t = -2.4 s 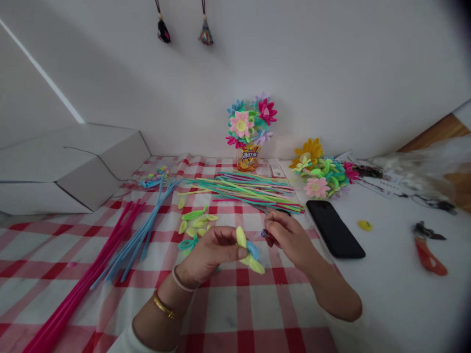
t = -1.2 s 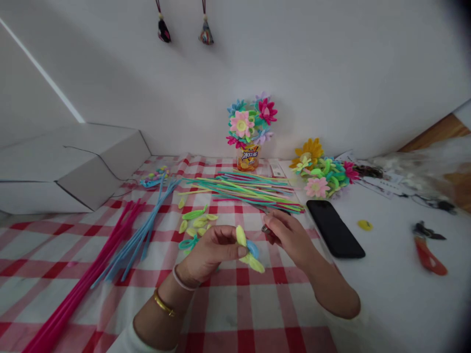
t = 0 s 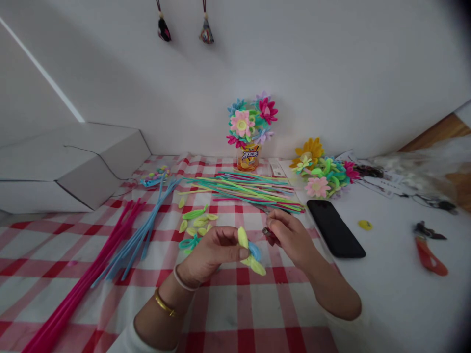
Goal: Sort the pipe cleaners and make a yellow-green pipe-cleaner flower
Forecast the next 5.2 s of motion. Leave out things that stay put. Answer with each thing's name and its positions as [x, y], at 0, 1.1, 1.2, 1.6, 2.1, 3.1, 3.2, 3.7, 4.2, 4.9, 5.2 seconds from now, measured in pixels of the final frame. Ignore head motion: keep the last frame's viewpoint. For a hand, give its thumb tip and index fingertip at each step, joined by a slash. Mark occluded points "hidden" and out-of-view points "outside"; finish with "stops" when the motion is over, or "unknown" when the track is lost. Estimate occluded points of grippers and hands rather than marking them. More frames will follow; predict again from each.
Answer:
yellow-green pipe-cleaner flower with blue center: [251, 252] [250, 250] [250, 250] [250, 249] [244, 241] [248, 235] [246, 234] [247, 233] [248, 235] [246, 235] [244, 231]
red lighter: [269, 235] [268, 237] [268, 237] [269, 232] [270, 224] [259, 228] stops
small clear glue stick: hidden hidden hidden hidden hidden [274, 210] [268, 215] [260, 234] [259, 235] [264, 224] [258, 236]
left hand: [250, 254]/[250, 249] [250, 252]/[250, 248] [249, 252]/[250, 248] [249, 251]/[249, 247] [242, 241]/[243, 237] [245, 234]/[246, 230] [244, 232]/[245, 228] [248, 234]/[248, 233] [250, 236]/[253, 233] [246, 233]/[246, 230] [243, 229]/[243, 226]
right hand: [269, 221]/[270, 231] [266, 221]/[269, 230] [267, 221]/[269, 230] [267, 215]/[269, 228] [273, 221]/[270, 220] [276, 215]/[275, 213] [272, 220]/[272, 216] [264, 234]/[264, 236] [262, 234]/[263, 238] [270, 225]/[270, 229] [265, 235]/[264, 236]

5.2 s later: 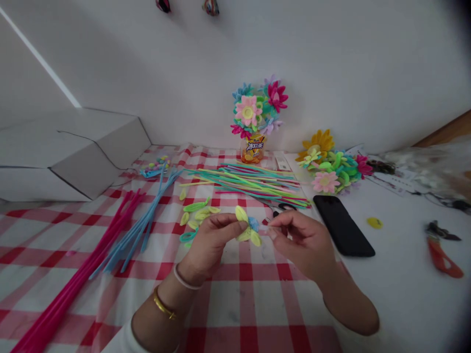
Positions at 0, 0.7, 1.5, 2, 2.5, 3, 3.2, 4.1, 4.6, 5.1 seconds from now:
yellow-green pipe-cleaner flower with blue center: [249, 227] [249, 227] [249, 225] [249, 228] [249, 227] [248, 227] [246, 226] [200, 196] [173, 190] [132, 190]
small clear glue stick: [263, 232] [264, 230] [264, 229] [266, 223] [264, 226] [270, 221] [264, 227] [280, 215] hidden hidden
left hand: [248, 224]/[248, 221] [248, 224]/[249, 221] [248, 224]/[249, 219] [247, 226]/[247, 220] [247, 225]/[248, 219] [245, 224]/[244, 217] [245, 223]/[242, 216] [195, 192]/[195, 197] [165, 187]/[166, 187] [122, 189]/[122, 185]
right hand: [272, 232]/[271, 232] [270, 235]/[267, 235] [269, 227]/[276, 241] [270, 223]/[281, 241] [270, 227]/[277, 241] [276, 219]/[277, 231] [269, 228]/[269, 234] [284, 217]/[281, 217] [243, 209]/[239, 211] unknown

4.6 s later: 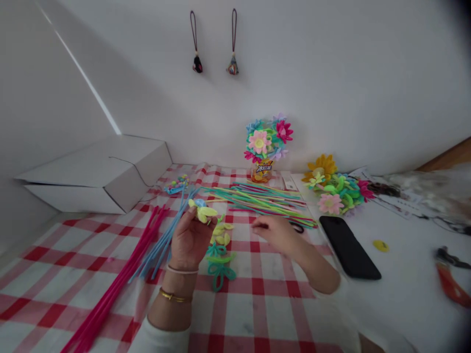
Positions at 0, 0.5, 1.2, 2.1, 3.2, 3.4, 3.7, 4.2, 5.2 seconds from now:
yellow-green pipe-cleaner flower with blue center: [202, 210] [174, 210] [182, 211] [236, 231] [244, 244] [243, 244] [243, 241] [245, 244] [181, 211]
yellow-green pipe-cleaner petal: hidden hidden [219, 231] [258, 228] [251, 239] [251, 240] [250, 234] [251, 238] hidden
left hand: [197, 207]/[197, 207] [167, 209]/[167, 206] [176, 209]/[177, 208] [235, 226]/[234, 226] [250, 243]/[248, 241] [251, 244]/[248, 243] [247, 239]/[247, 236] [250, 244]/[247, 243] [171, 211]/[169, 205]

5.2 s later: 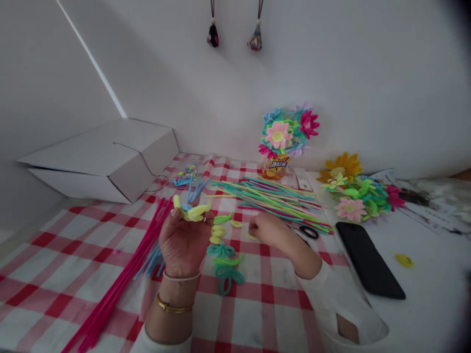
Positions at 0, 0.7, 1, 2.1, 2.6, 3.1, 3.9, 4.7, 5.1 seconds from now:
yellow-green pipe-cleaner flower with blue center: [191, 211] [196, 211] [227, 219] [194, 210] [192, 210] [207, 214] [273, 260] [272, 260] [267, 251]
yellow-green pipe-cleaner petal: hidden [248, 229] [266, 229] hidden hidden hidden [254, 231] [254, 231] hidden
yellow-green pipe-cleaner petal: hidden hidden hidden hidden hidden [222, 232] [291, 254] [284, 259] [278, 253]
left hand: [179, 210]/[177, 204] [186, 209]/[185, 209] [223, 214]/[219, 215] [184, 208]/[181, 209] [181, 208]/[179, 209] [200, 208]/[199, 211] [273, 248]/[272, 249] [276, 259]/[281, 251] [275, 254]/[275, 246]
right hand: [251, 231]/[250, 234] [248, 228]/[245, 229] [271, 232]/[269, 230] [234, 233]/[230, 231] [222, 232]/[224, 231] [228, 234]/[226, 234] [292, 255]/[294, 252] [287, 258]/[284, 257] [283, 249]/[277, 246]

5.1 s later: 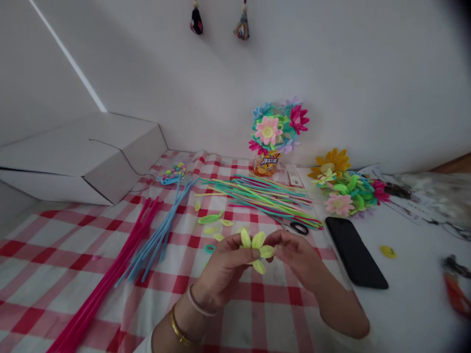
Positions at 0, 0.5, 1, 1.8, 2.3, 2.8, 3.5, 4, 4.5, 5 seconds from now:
yellow-green pipe-cleaner flower with blue center: [255, 251] [259, 248] [260, 250] [258, 245] [257, 245] [257, 238] [261, 244] [261, 241] [258, 235] [261, 241]
yellow-green pipe-cleaner petal: [267, 252] [270, 248] [270, 247] [268, 244] [268, 242] [270, 236] [275, 238] [273, 233] [274, 235] [276, 239]
left hand: [263, 254]/[263, 246] [261, 249]/[263, 243] [261, 245]/[263, 241] [263, 248]/[260, 237] [265, 251]/[259, 233] [259, 244]/[254, 229] [264, 251]/[256, 228] [263, 250]/[255, 226] [262, 248]/[253, 232] [258, 244]/[252, 230]
right hand: [272, 248]/[266, 245] [268, 249]/[271, 250] [269, 249]/[273, 250] [265, 248]/[271, 250] [263, 251]/[263, 250] [265, 242]/[263, 241] [268, 242]/[267, 249] [276, 238]/[268, 243] [270, 246]/[271, 246] [274, 246]/[276, 245]

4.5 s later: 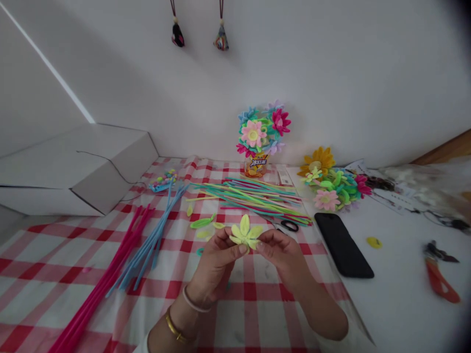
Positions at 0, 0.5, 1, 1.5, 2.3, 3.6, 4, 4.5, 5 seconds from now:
yellow-green pipe-cleaner flower with blue center: [245, 235] [247, 240] [244, 237] [241, 237] [240, 235] [253, 251] [251, 251] [245, 246] [245, 244]
small clear glue stick: hidden hidden hidden hidden [278, 227] [262, 244] [260, 247] hidden hidden
yellow-green pipe-cleaner petal: [255, 233] [256, 236] [270, 233] [253, 255] [262, 264] stops
left hand: [248, 247]/[240, 233] [244, 243]/[239, 231] [240, 240]/[235, 230] [240, 239]/[235, 227] [241, 237]/[234, 230] [251, 253]/[251, 247] [249, 249]/[251, 244] [244, 244]/[243, 243] [243, 243]/[243, 242]
right hand: [256, 245]/[258, 244] [259, 245]/[262, 244] [277, 233]/[276, 232] [257, 256]/[257, 258] [285, 236]/[281, 237] [260, 248]/[260, 246] [260, 252]/[256, 247] [277, 251]/[275, 250] [283, 228]/[265, 234]

